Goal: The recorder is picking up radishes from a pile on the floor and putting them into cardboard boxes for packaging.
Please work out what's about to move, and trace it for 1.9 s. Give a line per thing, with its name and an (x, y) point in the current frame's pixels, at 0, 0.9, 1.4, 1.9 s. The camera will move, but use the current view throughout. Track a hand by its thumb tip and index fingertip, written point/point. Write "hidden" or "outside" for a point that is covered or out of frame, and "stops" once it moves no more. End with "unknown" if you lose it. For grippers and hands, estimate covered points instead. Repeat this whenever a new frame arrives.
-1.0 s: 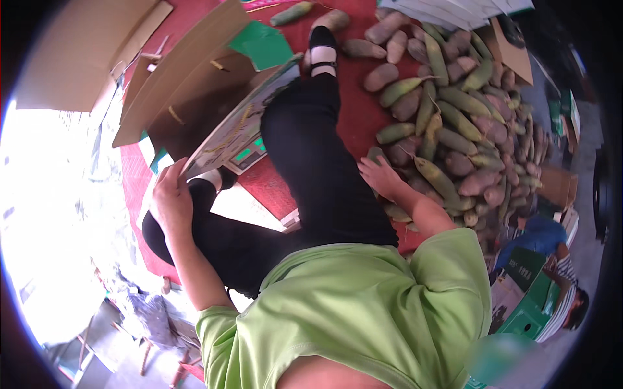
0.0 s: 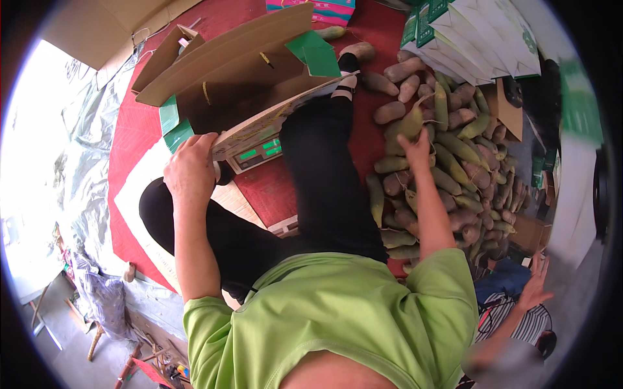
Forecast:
left hand: (205, 150)/(213, 137) (198, 145)/(204, 135) (194, 142)/(194, 134) (189, 142)/(190, 133)
right hand: (399, 138)/(412, 122) (256, 98)/(250, 87) (371, 131)/(370, 125) (414, 203)/(421, 192)

